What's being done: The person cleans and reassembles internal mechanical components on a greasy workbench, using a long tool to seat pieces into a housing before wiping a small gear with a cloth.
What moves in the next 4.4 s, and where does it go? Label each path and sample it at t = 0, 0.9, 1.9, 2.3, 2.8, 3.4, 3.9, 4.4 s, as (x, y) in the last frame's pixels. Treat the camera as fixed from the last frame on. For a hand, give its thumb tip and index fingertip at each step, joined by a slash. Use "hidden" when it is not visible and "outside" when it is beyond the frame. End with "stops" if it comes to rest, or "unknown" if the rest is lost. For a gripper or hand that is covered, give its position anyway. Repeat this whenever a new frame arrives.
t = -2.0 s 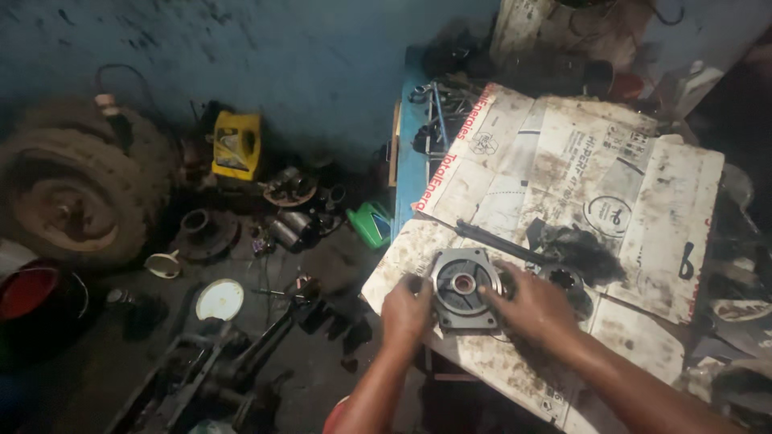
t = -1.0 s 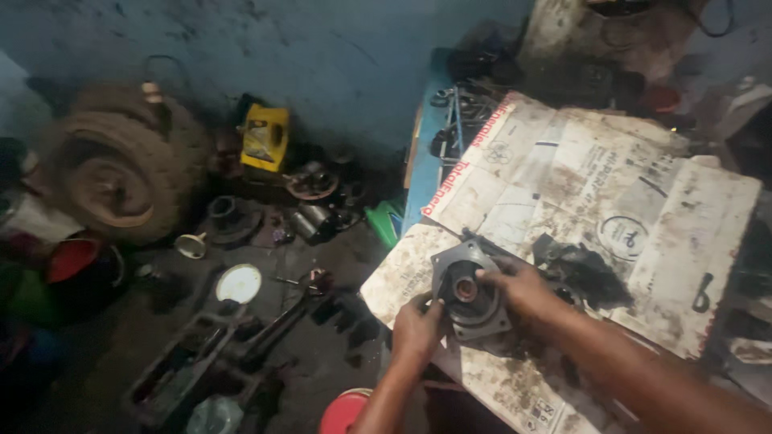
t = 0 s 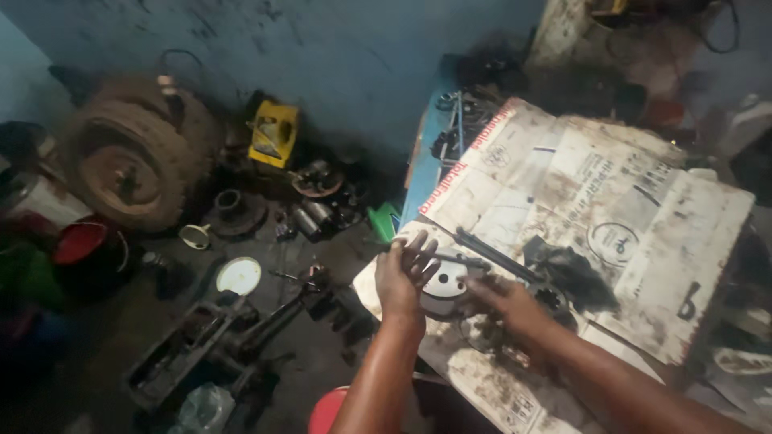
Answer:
long dark bolt used as a punch: (444, 257) (498, 247) (494, 241) (497, 237) (495, 229) (497, 242) (495, 237) (513, 240)
left hand: (397, 247)/(409, 242) (486, 308)/(465, 261) (486, 306)/(454, 257) (491, 257)/(488, 248) (489, 266)/(482, 252) (486, 272)/(478, 255) (489, 266)/(485, 250) (484, 277)/(484, 259)
right hand: (472, 288)/(464, 288) (507, 230)/(513, 223) (489, 218)/(511, 219) (494, 222)/(508, 212) (498, 240)/(500, 229) (496, 251)/(504, 241) (493, 247)/(498, 235) (504, 259)/(506, 251)

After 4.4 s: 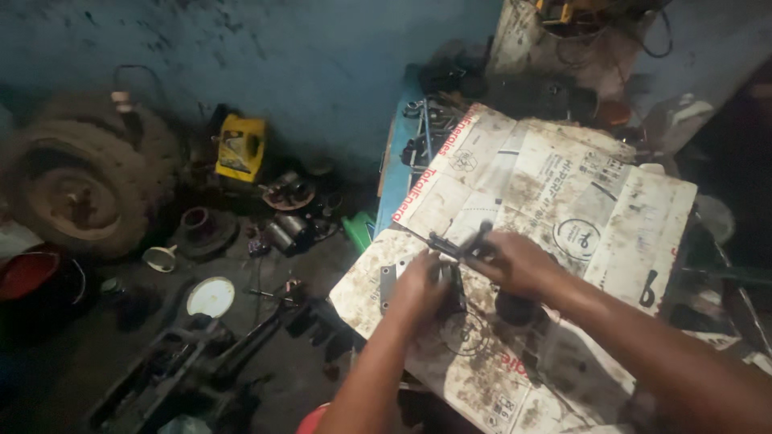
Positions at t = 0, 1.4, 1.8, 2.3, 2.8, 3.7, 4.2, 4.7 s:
long dark bolt used as a punch: (472, 245) (461, 276) (454, 260) (441, 267) (432, 262) (428, 270) (434, 262) (433, 268)
left hand: (448, 282)/(446, 264) (414, 350)/(380, 300) (407, 353)/(380, 302) (422, 302)/(413, 275) (432, 297)/(429, 285) stops
right hand: (464, 264)/(466, 255) (451, 293)/(465, 286) (441, 273)/(458, 267) (428, 277)/(447, 277) (436, 260)/(437, 246) (431, 265)/(422, 251) (438, 261)/(428, 248) (434, 266)/(425, 252)

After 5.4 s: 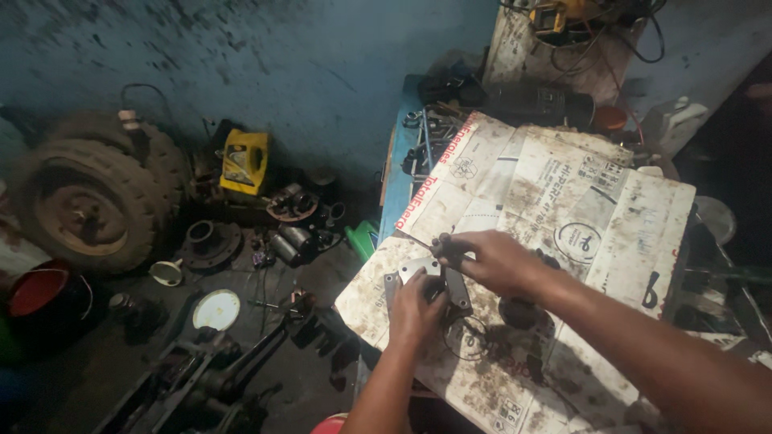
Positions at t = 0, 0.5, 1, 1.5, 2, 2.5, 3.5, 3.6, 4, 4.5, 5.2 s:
left hand: (446, 295)/(440, 282) (448, 294)/(439, 283) (446, 289)/(438, 279) (445, 287)/(438, 277) (447, 309)/(443, 283) (448, 295)/(436, 283) (446, 313)/(432, 273) (442, 312)/(420, 270) (432, 311)/(421, 271) (429, 311)/(422, 274) (437, 304)/(424, 273)
right hand: (455, 265)/(435, 253) (449, 263)/(440, 248) (447, 255)/(441, 244) (445, 256)/(444, 241) (438, 261)/(444, 246) (443, 262)/(445, 249) (438, 259)/(438, 248) (439, 259)/(442, 249) (436, 264)/(436, 253) (440, 267)/(440, 255) (436, 256)/(432, 227)

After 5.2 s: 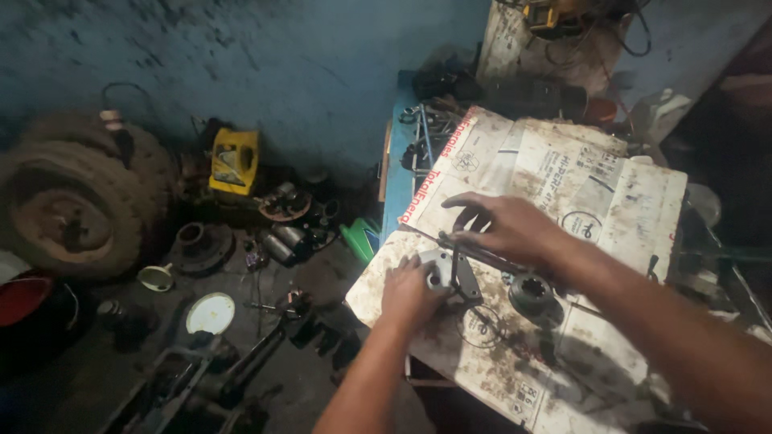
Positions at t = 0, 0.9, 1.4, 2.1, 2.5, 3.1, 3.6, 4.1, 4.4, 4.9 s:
long dark bolt used as a punch: (455, 260) (458, 247) (460, 241) (460, 251) (463, 255) (459, 254) stops
left hand: (449, 291)/(434, 261) (456, 273)/(452, 266) (458, 275)/(451, 265) (456, 296)/(448, 276) (454, 296)/(438, 271) (458, 285)/(452, 277) stops
right hand: (455, 241)/(447, 213) (460, 232)/(473, 222) (458, 233)/(468, 217) (467, 229)/(464, 226) (451, 232)/(472, 220) (448, 239)/(468, 225) (451, 238)/(479, 224) (456, 238)/(464, 221) (457, 235)/(460, 229) (453, 234)/(455, 224)

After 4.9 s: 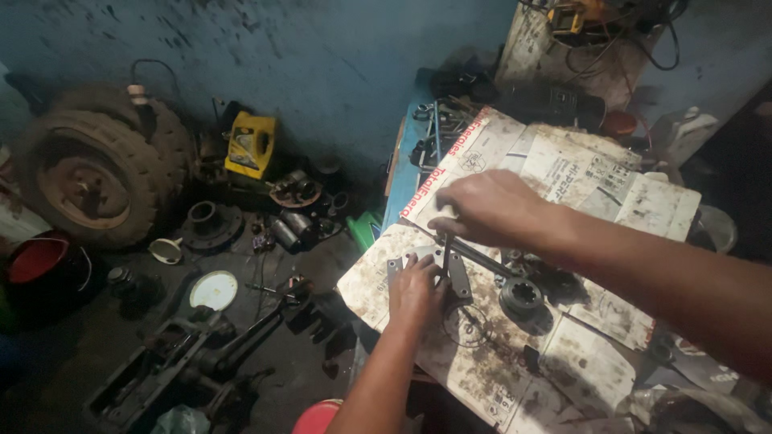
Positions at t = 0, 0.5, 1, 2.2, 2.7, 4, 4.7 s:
long dark bolt used as a punch: (448, 250) (446, 251) (450, 248) (459, 236) (453, 233) (446, 247) (453, 257)
left hand: (445, 281)/(440, 274) (445, 282)/(439, 274) (448, 278)/(442, 272) (455, 219)/(464, 236) (465, 233)/(469, 237) (453, 255)/(447, 247) (443, 290)/(441, 279)
right hand: (441, 233)/(446, 223) (446, 232)/(449, 222) (449, 223)/(457, 217) (442, 224)/(473, 222) (447, 234)/(467, 220) (458, 242)/(450, 234) (458, 252)/(450, 240)

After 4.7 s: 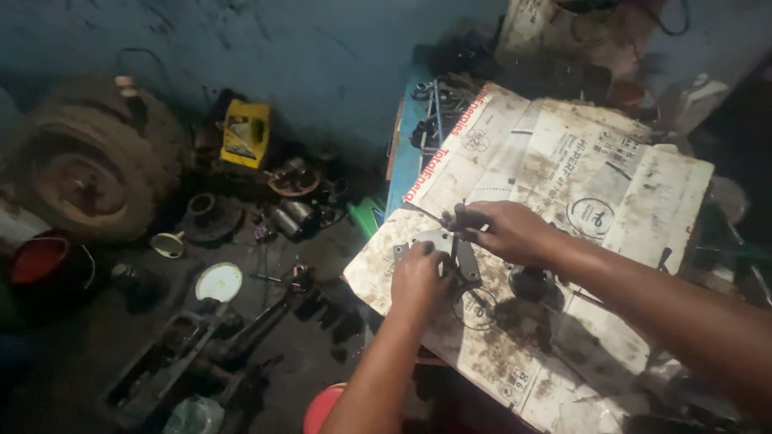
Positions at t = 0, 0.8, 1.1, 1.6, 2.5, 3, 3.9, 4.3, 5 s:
long dark bolt used as a punch: (456, 239) (454, 237) (449, 236) (449, 241) (450, 235) (450, 237) (456, 229) (451, 227) (456, 214)
left hand: (447, 272)/(444, 262) (448, 273)/(443, 261) (445, 273)/(441, 260) (453, 264)/(441, 250) (448, 259)/(441, 251) (454, 262)/(440, 255) (461, 231)/(462, 224) stops
right hand: (461, 234)/(452, 222) (451, 232)/(443, 220) (458, 229)/(443, 222) (449, 217)/(438, 205) (443, 218)/(457, 207) (455, 212)/(449, 209) (453, 215)/(461, 210) (454, 216)/(457, 213) (451, 225)/(450, 203)

